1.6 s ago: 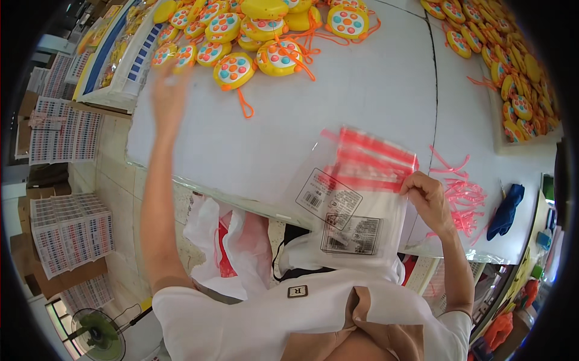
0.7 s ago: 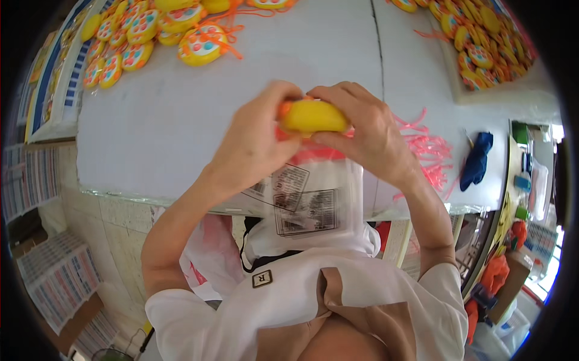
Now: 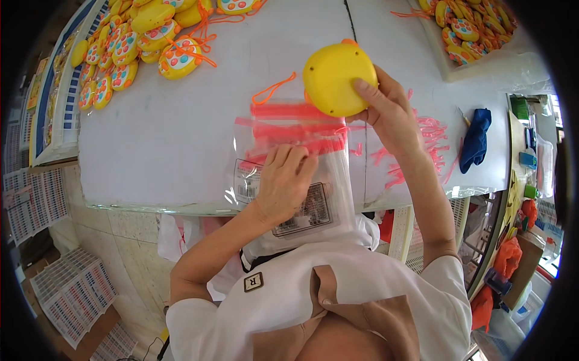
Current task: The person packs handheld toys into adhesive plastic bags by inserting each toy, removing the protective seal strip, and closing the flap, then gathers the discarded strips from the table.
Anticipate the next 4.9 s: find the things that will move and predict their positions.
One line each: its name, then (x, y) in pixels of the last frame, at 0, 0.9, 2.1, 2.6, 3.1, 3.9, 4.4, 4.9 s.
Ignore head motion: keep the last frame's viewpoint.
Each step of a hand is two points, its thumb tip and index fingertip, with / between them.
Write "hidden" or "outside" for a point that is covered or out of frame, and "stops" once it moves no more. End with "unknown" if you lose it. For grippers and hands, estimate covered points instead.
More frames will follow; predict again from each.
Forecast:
yellow duck toy with orange strap: (339, 79) (350, 108) (351, 167) (345, 182) (314, 168) (315, 205) (316, 205) (320, 191)
clear printed adhesive bag: (271, 180) (309, 202) (309, 206) (311, 209) (314, 213) (310, 203) (310, 206) (312, 198)
left hand: (311, 167)/(315, 159) (304, 183)/(309, 164) (310, 173)/(314, 163) (309, 185)/(320, 172) (312, 205)/(311, 197) (291, 156)/(295, 155) (295, 156)/(302, 148) (277, 157)/(283, 156)
right hand: (359, 77)/(344, 71) (365, 109)/(357, 96) (362, 175)/(355, 146) (355, 190)/(349, 163) (329, 177)/(327, 148) (327, 160)/(332, 157) (308, 152)/(305, 144) (421, 115)/(420, 113)

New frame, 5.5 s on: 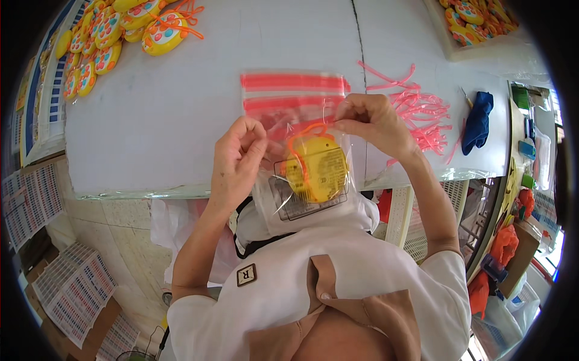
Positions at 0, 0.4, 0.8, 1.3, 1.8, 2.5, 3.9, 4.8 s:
yellow duck toy with orange strap: (316, 168) (302, 173) (109, 117) (105, 100) (34, 108) hidden hidden hidden
clear printed adhesive bag: (308, 175) (295, 180) (106, 117) (103, 102) (32, 111) hidden hidden hidden
stack of clear bags with pink strips: (297, 143) (297, 143) (286, 145) (286, 139) (289, 138) (290, 140) (283, 145) (286, 138)
yellow duck toy in clear bag: (71, 84) (71, 84) (71, 84) (71, 84) (30, 122) (67, 80) stops
left hand: (263, 138)/(264, 140) (247, 153)/(248, 162) (74, 124)/(72, 120) (80, 99)/(81, 105) unknown
right hand: (340, 125)/(341, 124) (360, 133)/(351, 138) (340, 144)/(329, 145) (331, 139)/(319, 143) (330, 136)/(318, 135) (326, 128)/(314, 128) (321, 125)/(310, 126) (418, 81)/(412, 75)

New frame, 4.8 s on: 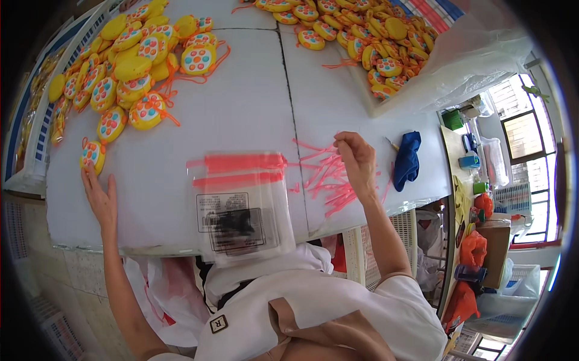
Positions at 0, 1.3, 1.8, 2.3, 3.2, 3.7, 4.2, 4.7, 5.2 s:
yellow duck toy with orange strap: (310, 40) (310, 40) (305, 47) (293, 95) (267, 174) (274, 171) (182, 83) stops
yellow duck toy with orange strap: (382, 91) (382, 91) (382, 91) (382, 91) (382, 91) (382, 91) (382, 91) (378, 92) (360, 74)
left hand: (108, 176)/(89, 162) (106, 181)/(89, 163) (108, 191)/(89, 171) (219, 122)/(237, 125) (270, 157)/(269, 148) (290, 175)/(274, 144) (216, 104)/(216, 101) (264, 112)/(265, 107) (262, 120)/(265, 118)
right hand: (340, 143)/(335, 140) (306, 69)/(310, 45) (305, 60)/(302, 42) (289, 115)/(289, 82) (285, 168)/(281, 164) (299, 167)/(295, 157) (371, 136)/(371, 123) (376, 97)/(376, 86) (364, 81)/(367, 67)

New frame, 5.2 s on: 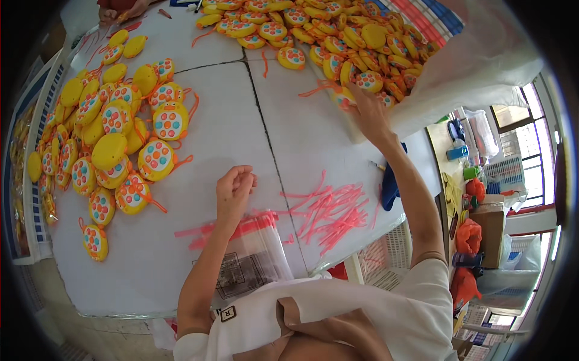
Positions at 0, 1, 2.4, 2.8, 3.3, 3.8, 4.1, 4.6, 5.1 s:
yellow duck toy with orange strap: (344, 97) (274, 206) (256, 220) (259, 221) (259, 233) (264, 204) (288, 170) (279, 204) (283, 214)
clear printed adhesive bag: hidden hidden hidden hidden (241, 264) (241, 264) (242, 262) (255, 262) (258, 259)
left hand: (249, 174)/(251, 169) (260, 198)/(259, 186) (249, 210)/(246, 196) (252, 213)/(245, 197) (247, 222)/(254, 220) (253, 246)/(251, 232) (241, 258)/(222, 239) (259, 257)/(253, 240) (256, 242)/(256, 233)
right hand: (349, 107)/(351, 90) (281, 211)/(282, 182) (275, 211)/(265, 205) (277, 212)/(264, 208) (271, 241)/(259, 220) (277, 202)/(267, 190) (301, 178)/(288, 165) (293, 205)/(284, 192) (296, 214)/(286, 198)

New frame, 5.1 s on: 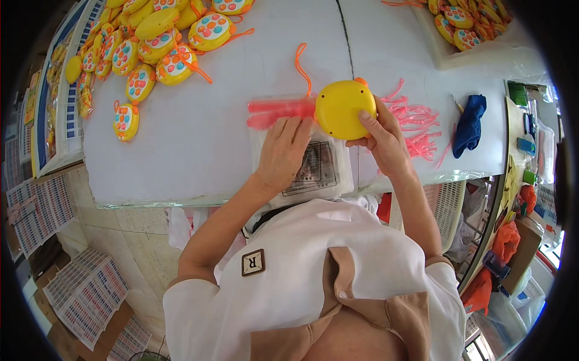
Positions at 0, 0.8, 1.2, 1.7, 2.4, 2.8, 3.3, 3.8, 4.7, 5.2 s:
yellow duck toy with orange strap: (346, 109) (316, 114) (317, 125) (314, 157) (312, 159) (316, 155) (315, 158) (309, 175) (309, 167) (312, 166)
clear printed adhesive bag: (303, 158) (303, 158) (303, 159) (306, 155) (309, 154) (311, 150) (311, 153) (304, 167) (306, 155) (306, 167)
left hand: (306, 138)/(309, 126) (312, 150)/(314, 137) (263, 130)/(265, 127) (278, 115)/(286, 117) (284, 128)/(292, 125) (277, 129)/(283, 128) (279, 131)/(284, 129) (282, 132)/(288, 130) (274, 132)/(281, 131) (266, 141)/(269, 148)
right hand: (361, 107)/(352, 93) (335, 130)/(336, 96) (328, 140)/(330, 104) (324, 138)/(321, 128) (297, 120)/(296, 115) (422, 87)/(422, 83) (305, 124)/(309, 117) (304, 147)/(309, 143) (334, 130)/(332, 121) (343, 134)/(336, 133)

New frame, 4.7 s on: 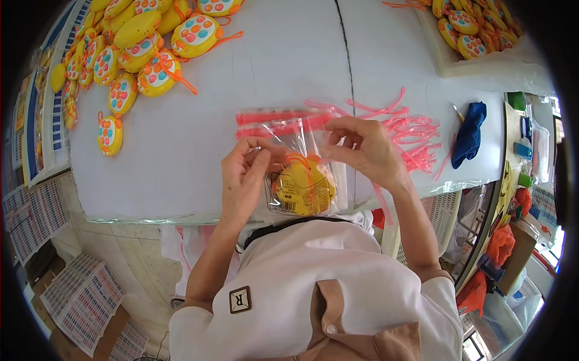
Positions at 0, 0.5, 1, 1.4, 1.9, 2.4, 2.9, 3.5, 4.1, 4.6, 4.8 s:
yellow duck toy with orange strap: (304, 187) (306, 184) (43, 132) hidden hidden hidden hidden hidden hidden hidden hidden
clear printed adhesive bag: (301, 174) (300, 185) (41, 137) hidden hidden hidden hidden hidden hidden hidden hidden
pile of pink seal strips: (407, 137) (407, 137) (407, 137) (407, 137) (407, 137) (407, 137) (407, 137) (411, 142) (412, 142) (415, 155) (411, 158)
left hand: (266, 149)/(274, 147) (258, 156)/(261, 165) (26, 172)/(21, 172) (303, 119)/(308, 103) (363, 125)/(360, 121) (388, 98)/(386, 98) (380, 104)/(376, 110) (390, 110)/(387, 100) (397, 134)/(398, 110) (394, 174)/(407, 133) (392, 169)/(406, 131)
right hand: (332, 146)/(329, 135) (341, 148)/(333, 147) (371, 104)/(368, 94) (375, 86)/(375, 83) (408, 106)/(402, 100) (434, 89)/(417, 83) (437, 105)/(436, 99) (414, 144)/(412, 143) (411, 142)/(410, 143) (413, 122)/(412, 111) (405, 143)/(402, 131)

